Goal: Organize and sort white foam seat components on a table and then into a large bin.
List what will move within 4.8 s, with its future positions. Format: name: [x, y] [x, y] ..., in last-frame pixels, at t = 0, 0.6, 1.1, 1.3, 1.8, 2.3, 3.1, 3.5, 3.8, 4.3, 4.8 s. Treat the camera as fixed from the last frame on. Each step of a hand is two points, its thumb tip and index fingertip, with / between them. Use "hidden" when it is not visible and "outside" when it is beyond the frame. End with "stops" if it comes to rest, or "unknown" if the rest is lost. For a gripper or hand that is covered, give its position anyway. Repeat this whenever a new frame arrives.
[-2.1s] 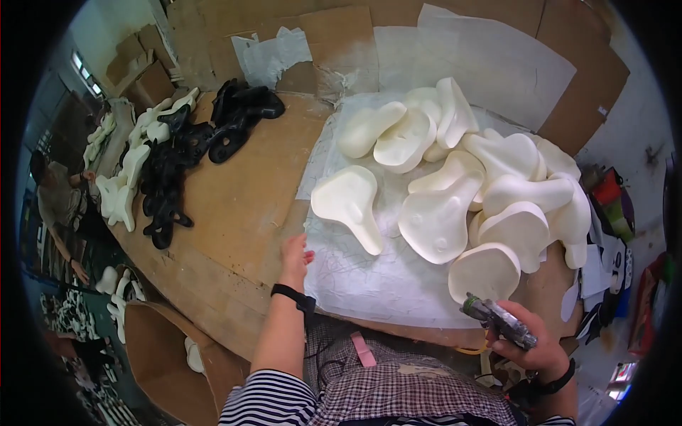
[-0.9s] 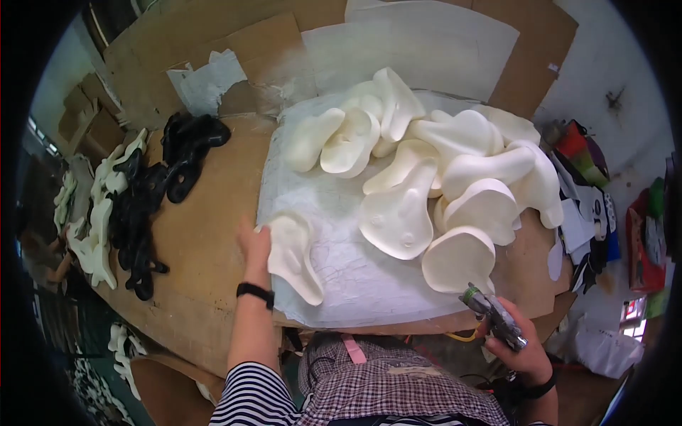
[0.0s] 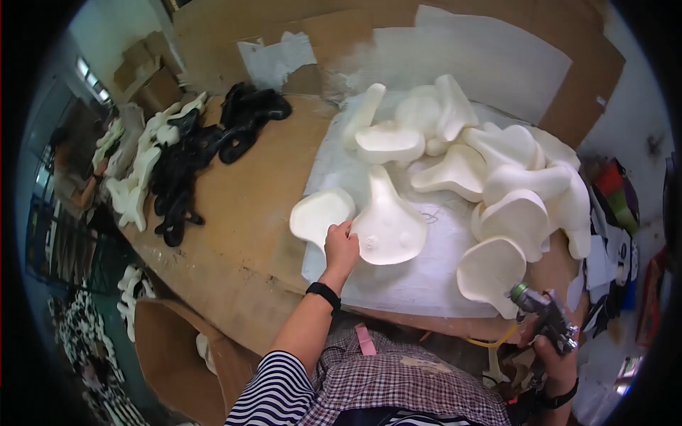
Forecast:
metal spray gun: [546, 315] [485, 294] [443, 257] [448, 250] [459, 239] [464, 225] [508, 205] [493, 265] [537, 289] [557, 382] [543, 376]
white foam seat: [320, 216] [342, 247] [166, 347] hidden hidden hidden hidden hidden hidden hidden hidden
white foam seat: [387, 224] [310, 212] [142, 339] hidden hidden hidden hidden hidden hidden hidden hidden
white foam seat: [362, 115] [362, 115] [362, 115] [362, 115] [312, 105] [348, 198] [350, 241] [350, 241] [350, 241] [350, 241] hidden
white foam seat: [390, 143] [390, 143] [390, 143] [390, 143] [390, 143] [390, 143] [379, 162] [373, 174] [361, 207] [328, 218] [328, 218]
white foam seat: [491, 272] [491, 272] [491, 272] [491, 272] [491, 272] [491, 272] [491, 272] [491, 272] [491, 272] [498, 277] [439, 233]
left hand: [351, 235]/[348, 223] [320, 229]/[320, 226] [157, 300]/[167, 305] [221, 198]/[224, 197] [308, 148]/[306, 145] [325, 232]/[323, 215] [359, 169]/[360, 166] [344, 183]/[342, 174] [325, 209]/[326, 201] [453, 268]/[449, 261] [384, 207]/[385, 202]
right hand: [536, 342]/[541, 297] [481, 317]/[479, 287] [442, 280]/[437, 246] [442, 272]/[441, 241] [447, 258]/[460, 231] [455, 257]/[454, 217] [499, 226]/[509, 200] [485, 300]/[492, 247] [530, 325]/[540, 269] [544, 405]/[561, 367] [530, 398]/[543, 362]

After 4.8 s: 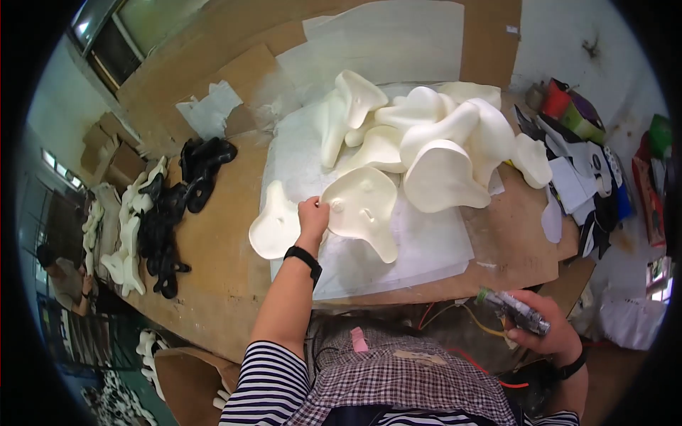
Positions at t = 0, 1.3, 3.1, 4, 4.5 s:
metal spray gun: [515, 312] [416, 259] [449, 248] [435, 244] [369, 161]
white foam seat: [274, 227] [294, 241] hidden hidden hidden
white foam seat: [362, 208] [276, 208] hidden hidden hidden
white foam seat: [359, 96] [359, 96] [358, 89] [301, 226] [283, 235]
left hand: [323, 205]/[324, 200] [302, 257]/[297, 253] [364, 136]/[352, 118] [315, 261]/[320, 262] [252, 231]/[254, 236]
right hand: [509, 341]/[509, 297] [417, 288]/[410, 244] [437, 262]/[448, 243] [432, 265]/[429, 234] [365, 185]/[365, 157]

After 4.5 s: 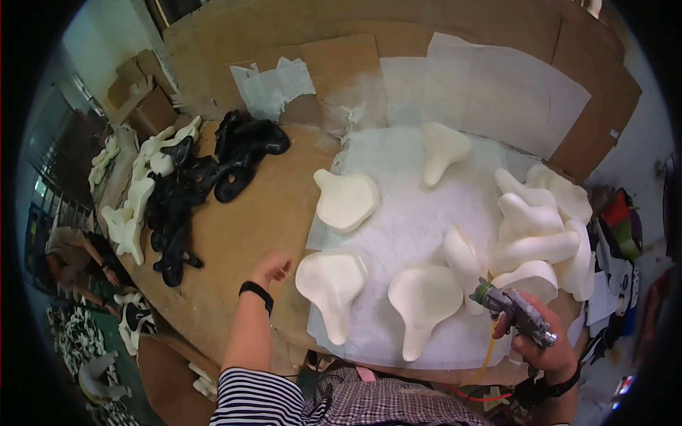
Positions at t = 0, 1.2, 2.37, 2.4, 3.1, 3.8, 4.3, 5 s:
metal spray gun: [516, 312] [537, 292] [518, 311] [515, 313] [519, 342] [529, 396] outside [543, 397]
white foam seat: [331, 285] [331, 285] [331, 285] [331, 285] [331, 285] [329, 249] [396, 247] [362, 191]
left hand: [294, 260]/[294, 265] [407, 182]/[399, 167] [334, 222]/[327, 230] [329, 212]/[323, 221] [331, 204]/[327, 199] [298, 274]/[293, 251] [368, 264]/[367, 249] [330, 215]/[332, 213]
right hand: [508, 345]/[507, 296] [531, 312]/[533, 282] [504, 349]/[511, 291] [502, 351]/[509, 294] [504, 378]/[521, 321] outside/[535, 376] outside/[547, 425] outside/[547, 378]

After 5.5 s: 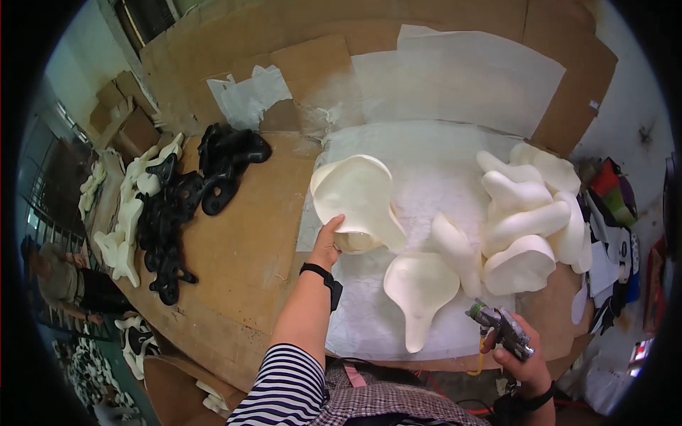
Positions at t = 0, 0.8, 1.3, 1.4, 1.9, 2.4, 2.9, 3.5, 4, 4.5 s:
metal spray gun: [502, 329] [488, 349] [486, 358] [486, 362] [520, 391] outside [509, 424] [534, 411] [548, 379] [574, 361]
white foam seat: [357, 197] [366, 203] [175, 373] [165, 405] hidden hidden hidden hidden hidden hidden
white foam seat: [357, 241] [373, 238] [214, 368] [187, 392] hidden hidden hidden hidden hidden hidden
white foam seat: [322, 177] [348, 171] [154, 336] [150, 372] hidden hidden hidden hidden hidden hidden
white foam seat: [420, 290] [420, 290] [420, 290] [420, 290] [420, 290] [390, 296] [367, 298] [385, 307] stops
white foam seat: [457, 251] [457, 251] [457, 251] [457, 251] [457, 251] [457, 251] [457, 251] [428, 255] [375, 267] [344, 297]
left hand: [342, 214]/[343, 211] [349, 225]/[347, 226] [204, 386]/[202, 377] [195, 406]/[196, 399] [362, 300]/[348, 290] [369, 297]/[353, 281] [334, 271]/[317, 259] [395, 247]/[391, 242] [325, 263]/[329, 261] [522, 259]/[536, 239]
right hand: [493, 357]/[498, 315] [479, 373]/[486, 333] [485, 384]/[480, 341] [485, 387]/[478, 345] [511, 413]/[521, 376] outside/[505, 416] outside/[515, 407] outside/[538, 391] [536, 398]/[550, 364] [566, 378]/[572, 350]

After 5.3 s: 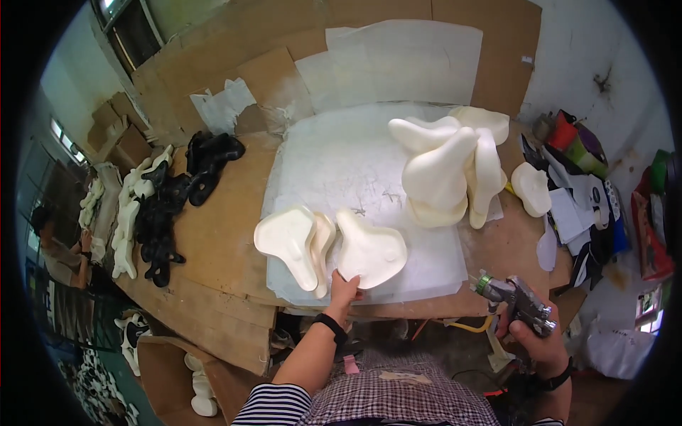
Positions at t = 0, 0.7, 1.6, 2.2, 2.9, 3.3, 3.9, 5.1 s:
metal spray gun: [517, 302] [531, 270] [510, 300] [501, 287] [515, 266] [524, 252] [535, 252] [541, 268]
white foam seat: [370, 252] [389, 261] stops
white foam seat: [439, 170] [438, 157] [363, 245] [341, 248] [349, 250] [347, 224] stops
white foam seat: [421, 135] [421, 135] [421, 135] [421, 135] [421, 135] [421, 135] [418, 168] [350, 235]
left hand: [357, 277]/[342, 268] [450, 171]/[432, 151] [321, 240]/[324, 244] [321, 278]/[305, 260] [324, 288]/[309, 273] [423, 157]/[413, 137] [413, 156]/[390, 149] [372, 186]/[359, 166]
right hand: [507, 332]/[505, 291] [530, 289]/[525, 260] [505, 329]/[504, 280] [503, 317]/[493, 270] [523, 288]/[502, 253] [522, 268]/[516, 241] [535, 268]/[528, 242] [541, 293]/[533, 254]

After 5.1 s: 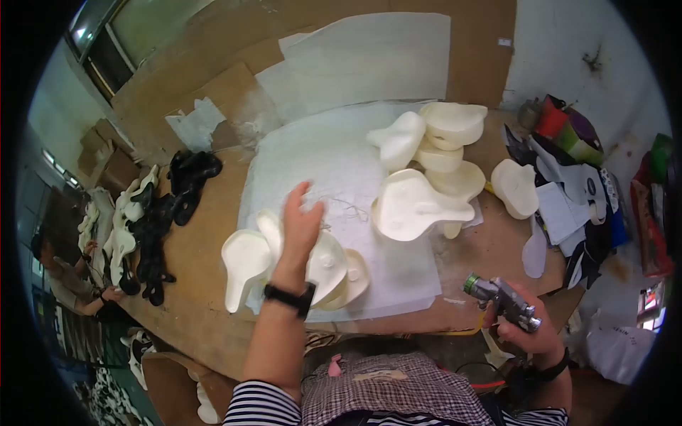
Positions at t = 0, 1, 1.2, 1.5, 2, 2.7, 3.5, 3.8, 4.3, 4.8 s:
metal spray gun: [503, 301] [504, 275] [515, 238] [519, 253] [510, 270] [506, 291] [527, 267] [522, 274] [522, 244] [529, 262]
white foam seat: [413, 206] [359, 184] [359, 189] [348, 179] [337, 163] stops
white foam seat: [401, 216] [401, 216] [401, 216] [401, 216] [397, 213] [405, 209] [370, 207] [368, 215] [393, 211] [393, 211]
white foam seat: [397, 140] [397, 140] [397, 140] [397, 140] [397, 140] [397, 140] [397, 140] [397, 140] [414, 131] [399, 133]
left hand: [321, 208]/[308, 187] [335, 214]/[328, 216] [336, 213]/[332, 213] [330, 203]/[328, 200] [380, 237]/[377, 233] [386, 224]/[387, 222] [353, 232]/[342, 230] [361, 240]/[348, 237] [400, 151]/[378, 133] [396, 148]/[376, 135]
right hand: [498, 333]/[495, 283] [502, 302]/[497, 257] [513, 268]/[505, 221] [518, 280]/[511, 237] [502, 293]/[501, 257] [496, 315]/[498, 277] [521, 302]/[516, 252] [521, 300]/[513, 263] [523, 263]/[516, 230] [526, 284]/[525, 250]

